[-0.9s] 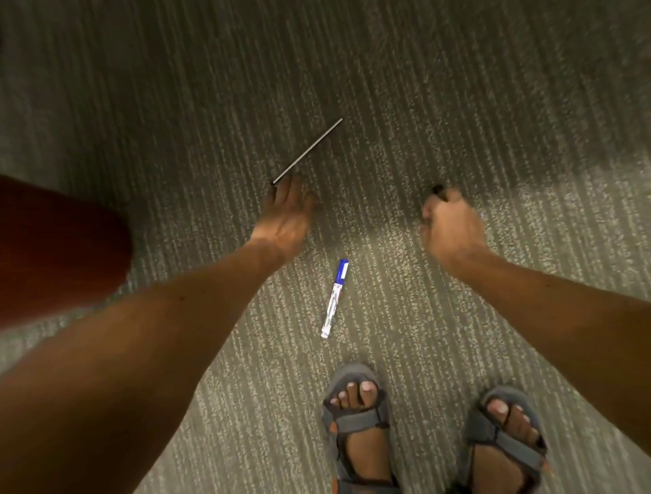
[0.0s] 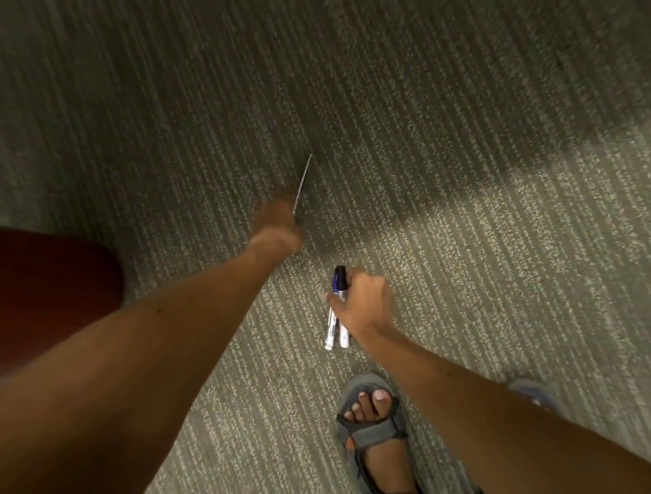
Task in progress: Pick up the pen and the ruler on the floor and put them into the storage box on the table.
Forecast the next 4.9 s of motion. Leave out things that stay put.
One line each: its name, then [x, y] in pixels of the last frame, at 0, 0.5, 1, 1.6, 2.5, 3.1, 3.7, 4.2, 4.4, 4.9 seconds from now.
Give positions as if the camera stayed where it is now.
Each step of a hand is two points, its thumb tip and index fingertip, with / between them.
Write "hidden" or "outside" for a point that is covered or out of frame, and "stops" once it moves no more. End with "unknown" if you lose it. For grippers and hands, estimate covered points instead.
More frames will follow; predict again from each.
white marker with blue cap: [333, 314] [368, 271] hidden hidden hidden hidden hidden hidden hidden hidden
white marker with black cap: [343, 306] [379, 271] hidden hidden hidden hidden hidden hidden hidden hidden
left hand: [293, 231]/[284, 204] [299, 221]/[299, 206] unknown
right hand: [328, 292]/[344, 283] [369, 257]/[372, 252] unknown

